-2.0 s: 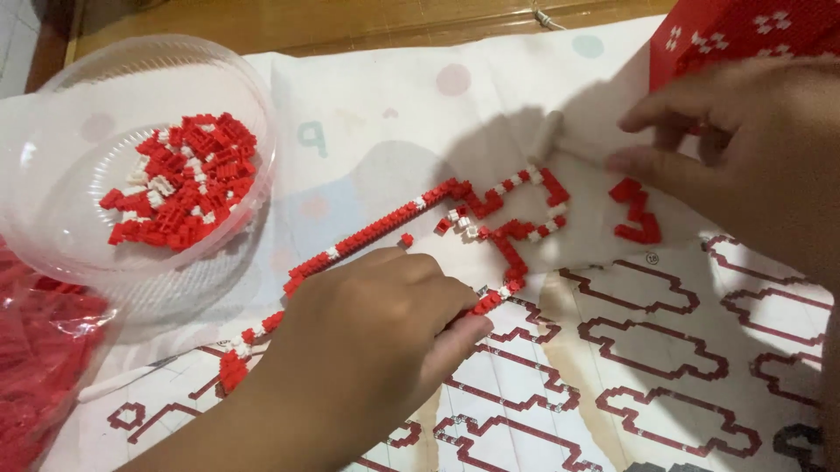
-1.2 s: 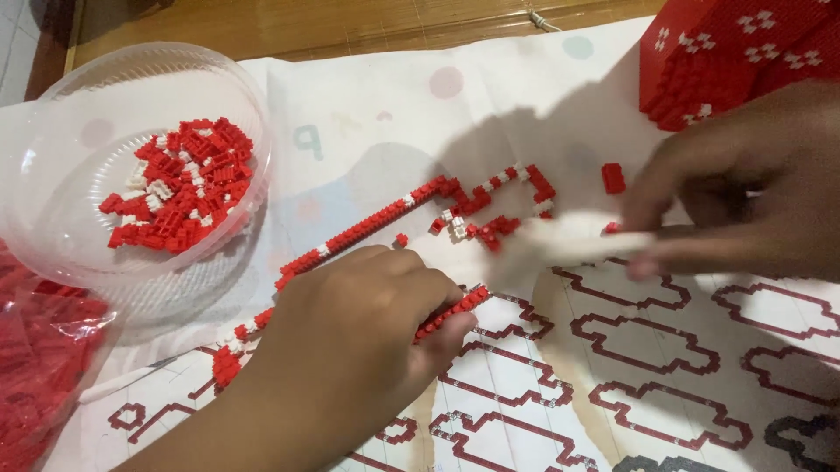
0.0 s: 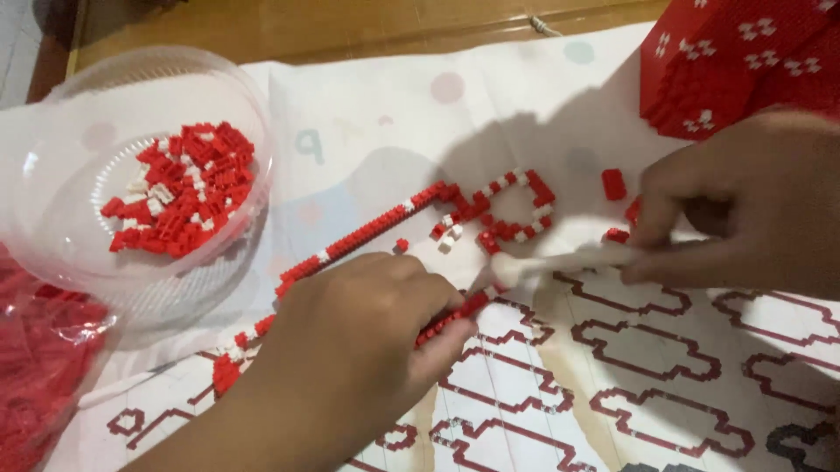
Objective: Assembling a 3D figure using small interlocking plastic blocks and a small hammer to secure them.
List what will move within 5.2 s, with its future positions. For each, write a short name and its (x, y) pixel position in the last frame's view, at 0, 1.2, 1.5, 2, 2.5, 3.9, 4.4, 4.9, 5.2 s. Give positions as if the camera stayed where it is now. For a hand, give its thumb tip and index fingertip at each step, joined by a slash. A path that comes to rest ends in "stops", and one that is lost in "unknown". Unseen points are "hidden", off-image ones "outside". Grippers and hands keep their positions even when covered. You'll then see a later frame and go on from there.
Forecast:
small white hammer: (554, 262) (572, 296) (538, 245) (605, 276) (804, 343) (546, 355) outside (603, 350) (749, 300)
red and white block frame: (387, 267) (388, 265) (387, 264) (386, 264) (379, 273) (383, 288) stops
left hand: (464, 324)/(431, 332) (463, 320)/(430, 328) (467, 323)/(430, 323) (460, 308)/(423, 311) (463, 323)/(425, 327) (456, 341)/(432, 340) (463, 336)/(425, 347) stops
right hand: (620, 276)/(651, 274) (638, 287)/(636, 273) (624, 278)/(578, 233) (740, 295)/(637, 230) outside/(804, 432) (590, 452)/outside outside (643, 427)/(609, 444) (761, 396)/(782, 456)

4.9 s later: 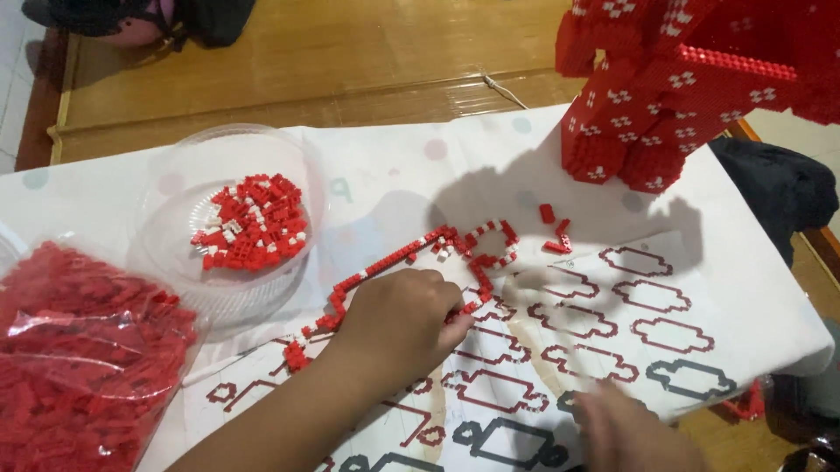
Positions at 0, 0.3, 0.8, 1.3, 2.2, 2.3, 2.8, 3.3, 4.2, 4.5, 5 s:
small white hammer: (551, 334) (631, 288) (599, 250) hidden hidden hidden hidden hidden hidden hidden hidden
red and white block frame: (400, 288) (404, 287) (400, 290) (402, 280) (398, 253) (398, 254) (400, 269) (402, 262) (398, 277) (402, 274) (402, 269)
left hand: (462, 317)/(435, 327) (460, 318)/(434, 326) (455, 325)/(428, 323) (445, 313)/(449, 299) (435, 270)/(443, 259) (435, 273)/(441, 258) (436, 293)/(437, 294) (440, 288)/(446, 277) (439, 305)/(436, 304) (445, 302)/(441, 303) (446, 298)/(443, 296)
right hand: (579, 384)/(559, 402) (639, 345)/(654, 383) (603, 272)/(643, 306) (475, 236)/(482, 246) (494, 275)/(492, 269) (486, 275)/(484, 270) (509, 222)/(496, 214) (492, 281)/(515, 261) (486, 263)/(531, 265) (506, 241)/(503, 248) (500, 232)/(494, 228)

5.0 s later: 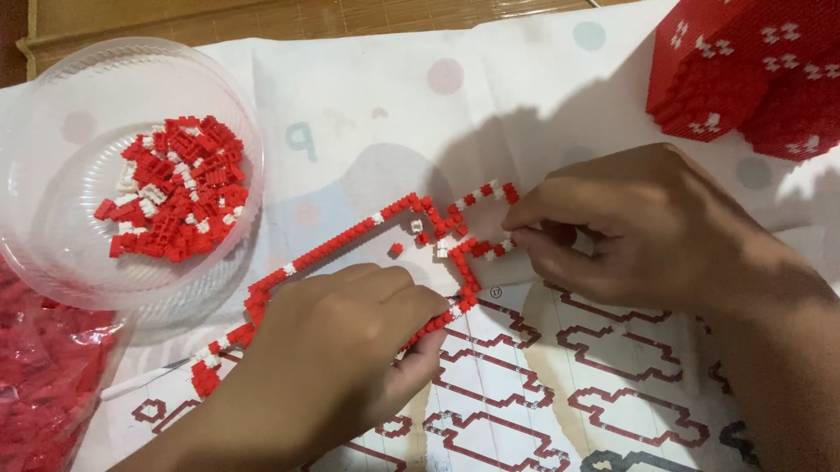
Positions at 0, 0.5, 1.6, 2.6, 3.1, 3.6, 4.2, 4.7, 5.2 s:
left hand: (429, 325)/(425, 323) (397, 258)/(405, 260) (402, 272)/(445, 250) (439, 320)/(427, 324) (435, 322)/(423, 330) (443, 339)/(428, 328) (422, 326)/(426, 330) (392, 302)/(418, 315) (401, 291)/(420, 295)
right hand: (521, 232)/(511, 226) (508, 211)/(499, 201) (477, 247)/(469, 227) (487, 232)/(485, 222) (490, 254)/(493, 249) (581, 386)/(495, 376) (567, 322)/(516, 359) (558, 167)/(528, 167) (557, 150)/(534, 154)

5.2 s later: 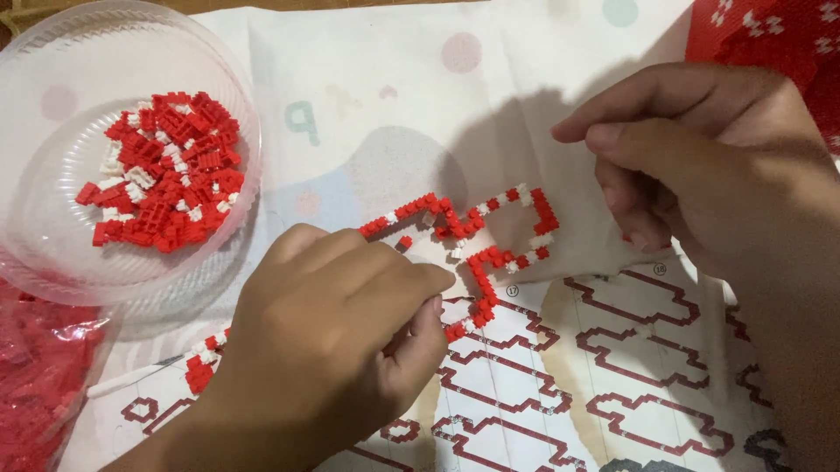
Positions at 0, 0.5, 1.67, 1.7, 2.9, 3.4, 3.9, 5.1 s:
red and white block frame: (374, 286) (374, 284) (377, 305) (378, 307) (302, 214) (357, 249) (347, 244) (350, 289)
bunch of tiny red and white bricks: (440, 236) (440, 236) (440, 236) (440, 236) hidden (522, 227) (546, 238) (546, 238)
left hand: (417, 286)/(439, 292) (409, 279)/(427, 286) (48, 207)/(251, 199) (14, 204)/(233, 193) (397, 276)/(371, 274) (439, 302)/(421, 291) (430, 288)/(397, 292) (430, 336)/(407, 319)
right hand: (592, 133)/(565, 137) (589, 130)/(561, 137) (538, 295)/(507, 208) (540, 294)/(510, 209) (441, 264)/(429, 261) (535, 255)/(515, 263) (648, 190)/(649, 194) (546, 294)/(519, 285)

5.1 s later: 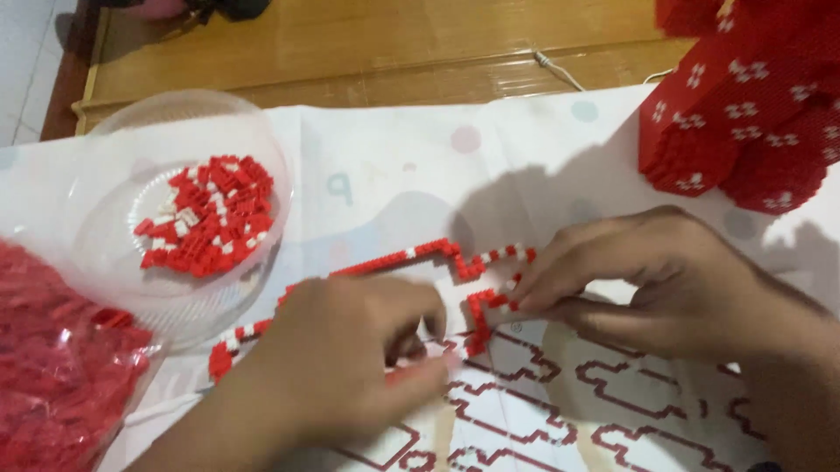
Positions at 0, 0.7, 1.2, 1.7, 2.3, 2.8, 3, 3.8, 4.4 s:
red and white block frame: (381, 315) (345, 369) (371, 322) (366, 334) (365, 352) (374, 358) (382, 360) (347, 389) (326, 394)
long red brick: hidden hidden hidden hidden (530, 336) (531, 339) (545, 340) (566, 354) hidden
left hand: (445, 361)/(424, 349) (338, 270)/(384, 309) (420, 371)/(406, 360) (417, 376)/(396, 369) (420, 402)/(390, 400) (413, 408)/(396, 411) (432, 411)/(413, 407) (172, 212)/(317, 249) (251, 249)/(334, 291)
right hand: (541, 318)/(518, 309) (539, 347)/(539, 339) (573, 362)/(527, 367) (585, 326)/(515, 315) (539, 340)/(515, 335) (537, 346)/(526, 343) (543, 349)/(539, 343) (576, 367)/(566, 354) (540, 357)/(513, 272)

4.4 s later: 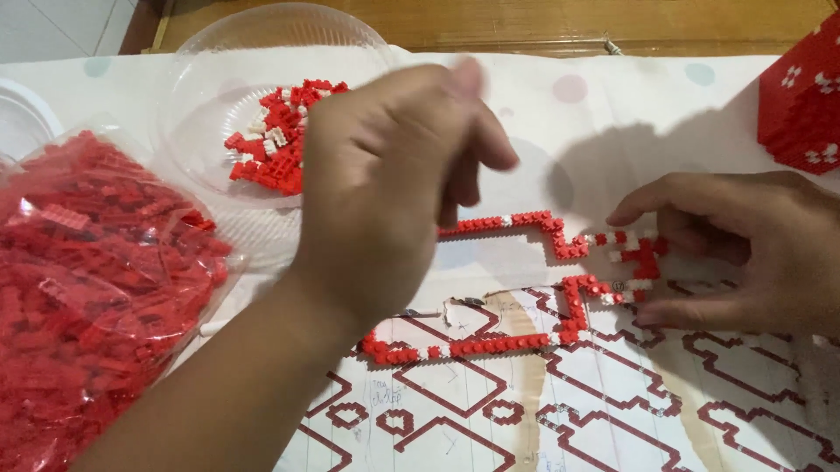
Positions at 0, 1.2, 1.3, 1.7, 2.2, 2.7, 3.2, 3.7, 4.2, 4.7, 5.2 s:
red and white block frame: (475, 286) (603, 223) (612, 220) (635, 213) (680, 200) (664, 199) (662, 196) (659, 201) (640, 201) (645, 204) (637, 206)
left hand: (463, 75)/(504, 169) (541, 295)/(561, 313) (544, 294)/(568, 307) (559, 288)/(587, 276) (549, 298)/(600, 275) (499, 293)/(586, 263) (500, 295)/(585, 270) (514, 302)/(578, 279) (482, 279)/(532, 277) (510, 301)/(542, 301) (508, 313)/(531, 311)
right hand: (639, 322)/(619, 227) (685, 245)/(679, 151) (687, 241)/(678, 148) (706, 202)/(677, 134) (721, 147)/(684, 139) (729, 155)/(681, 96) (729, 150)/(675, 105) (725, 166)/(676, 108) (718, 167)/(669, 113) (719, 171)/(667, 115) (710, 164)/(669, 112)

